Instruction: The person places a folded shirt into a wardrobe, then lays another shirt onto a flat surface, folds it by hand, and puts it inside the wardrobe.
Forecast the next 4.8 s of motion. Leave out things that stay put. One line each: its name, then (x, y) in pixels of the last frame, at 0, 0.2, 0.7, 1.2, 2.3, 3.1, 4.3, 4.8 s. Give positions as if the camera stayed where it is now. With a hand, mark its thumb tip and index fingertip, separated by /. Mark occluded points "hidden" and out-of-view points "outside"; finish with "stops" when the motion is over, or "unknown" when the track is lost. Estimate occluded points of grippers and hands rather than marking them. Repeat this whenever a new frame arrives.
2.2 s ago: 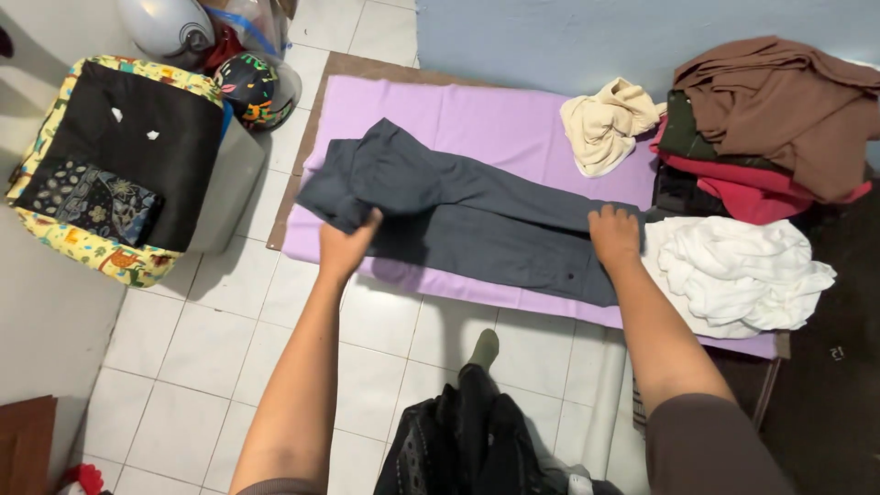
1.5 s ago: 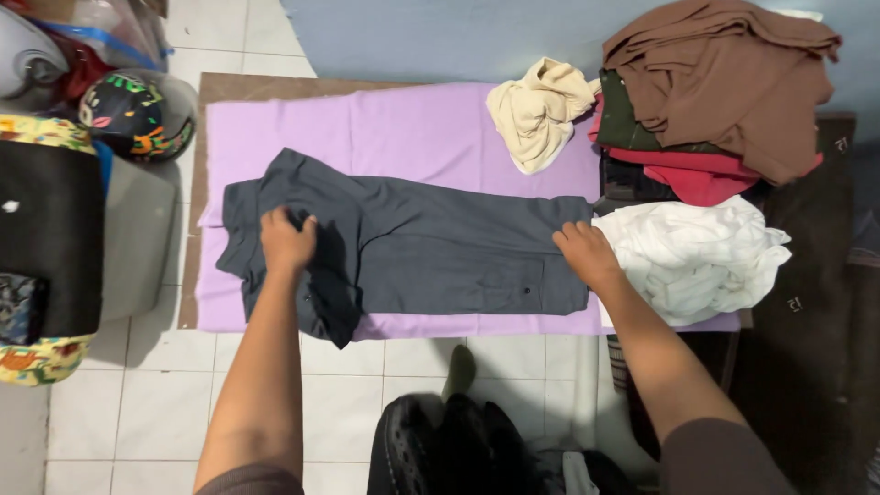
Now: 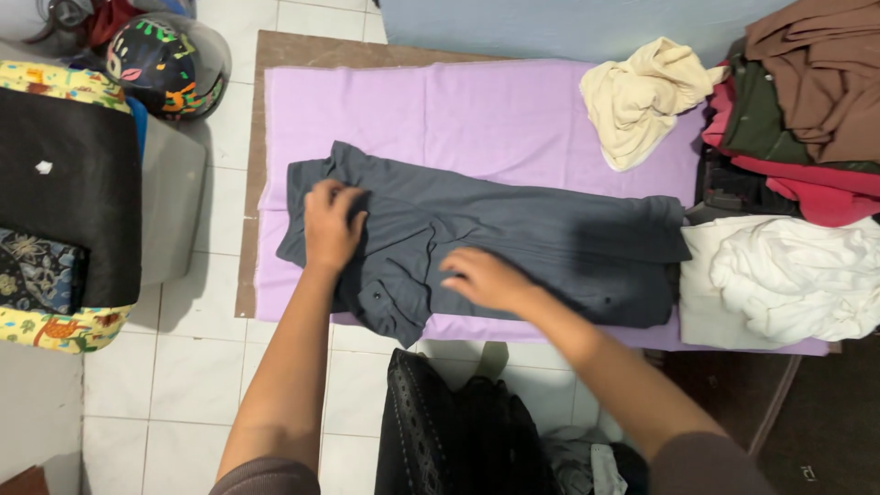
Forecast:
left hand: (361, 214)/(356, 195) (359, 240)/(376, 231) (360, 263)/(377, 240) (383, 225)/(371, 229) (462, 249)/(456, 230) (428, 218)/(409, 173) (357, 300)/(336, 274) (340, 295)/(331, 276)
right hand: (450, 284)/(449, 266) (401, 305)/(401, 265) (551, 185)/(549, 152) (664, 169)/(671, 151) (637, 238)/(649, 226) (589, 248)/(604, 213) (415, 276)/(402, 262) (377, 273)/(382, 258)

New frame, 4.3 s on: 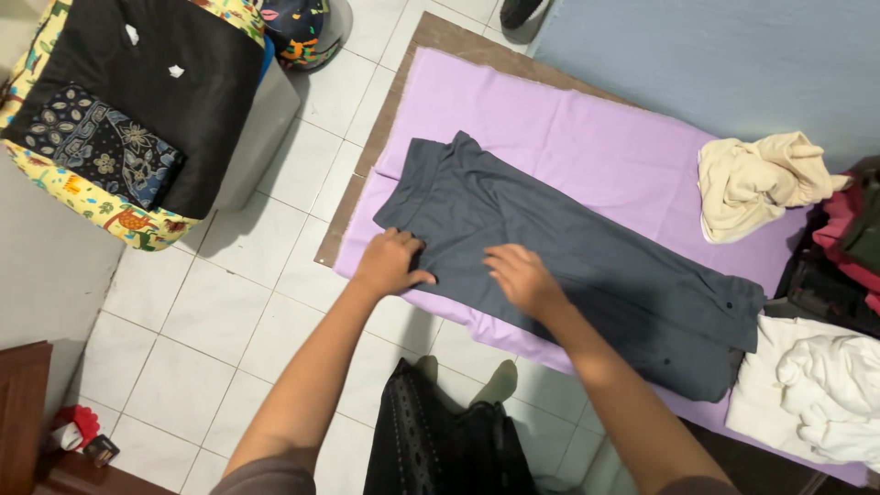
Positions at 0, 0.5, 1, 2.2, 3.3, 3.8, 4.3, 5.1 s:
dark gray button-up shirt: (567, 267) (563, 264) (559, 262) (549, 264) (563, 264) (543, 261) (557, 263) (564, 264)
left hand: (429, 281)/(417, 250) (412, 271)/(408, 250) (412, 250)/(408, 231) (477, 237)/(465, 232) (480, 224)/(469, 216) (479, 218)/(469, 211) (518, 246)/(540, 231) (515, 243)/(542, 237)
right hand: (493, 276)/(486, 259) (454, 262)/(464, 249) (464, 243)/(470, 225) (637, 324)/(652, 319) (657, 324)/(687, 328) (676, 325)/(690, 318) (693, 320)/(704, 298) (718, 334)/(711, 326)

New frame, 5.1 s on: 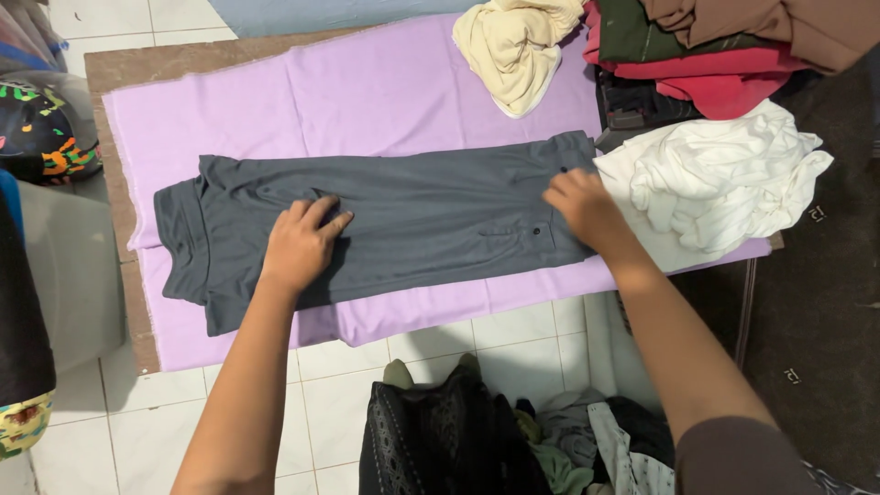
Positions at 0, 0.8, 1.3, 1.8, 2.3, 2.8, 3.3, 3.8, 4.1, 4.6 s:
dark gray button-up shirt: (382, 224) (377, 227) (385, 227) (377, 225) (333, 229) (326, 231) (332, 229) (326, 230) (323, 230) (313, 230)
left hand: (326, 233)/(347, 211) (426, 217)/(417, 176) (523, 241)/(510, 198) (517, 229)/(501, 189) (378, 202)/(427, 183) (364, 204)/(362, 195) (407, 234)/(367, 189) (368, 248)/(359, 205) (410, 235)/(380, 196) (366, 221)/(363, 190)
right hand: (562, 202)/(551, 198) (568, 224)/(599, 211) (564, 238)/(580, 240) (560, 218)/(555, 196) (438, 257)/(432, 223) (389, 273)/(390, 260) (449, 206)/(477, 172) (441, 212)/(473, 174) (438, 212)/(478, 176) (406, 212)/(413, 175)

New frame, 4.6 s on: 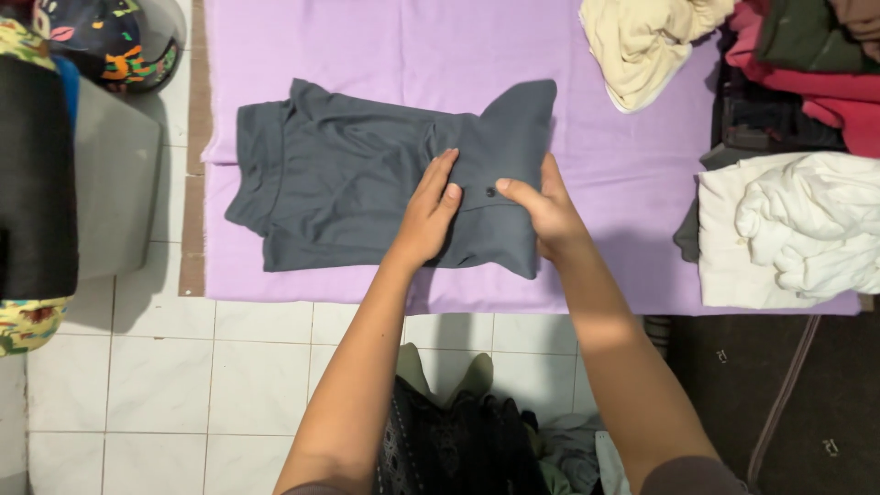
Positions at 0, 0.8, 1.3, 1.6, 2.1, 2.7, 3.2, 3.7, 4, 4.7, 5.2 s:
dark gray button-up shirt: (396, 182) (342, 176) (330, 178) (337, 176) (343, 176) (320, 70) (455, 179) (452, 181) (452, 178) (462, 178) hidden
left hand: (457, 184)/(454, 152) (289, 191)/(296, 187) (309, 196)/(284, 156) (376, 217)/(328, 152) (379, 226)/(325, 154) (232, 90)/(286, 87) (333, 180)/(362, 186) (450, 231)/(430, 179) (399, 215)/(364, 190) (385, 182)/(408, 179) unknown
right hand: (504, 183)/(513, 147) (303, 201)/(304, 162) (343, 183)/(337, 138) (367, 171)/(363, 124) (396, 182)/(426, 168) (347, 147)/(325, 64) (475, 256)/(450, 233) (483, 224)/(486, 179) (526, 213)/(545, 182) (537, 166)/(512, 155) unknown

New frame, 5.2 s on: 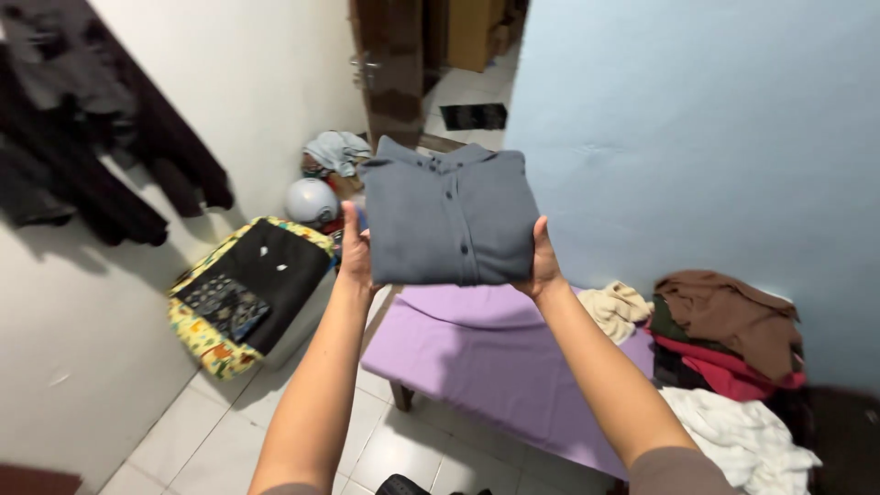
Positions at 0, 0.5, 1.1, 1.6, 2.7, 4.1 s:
dark gray button-up shirt: (450, 217) (296, 283) outside outside hidden hidden
left hand: (363, 211)/(406, 209) (235, 289)/(261, 276) outside outside unknown
right hand: (538, 222)/(491, 217) (354, 263)/(337, 230) outside outside unknown

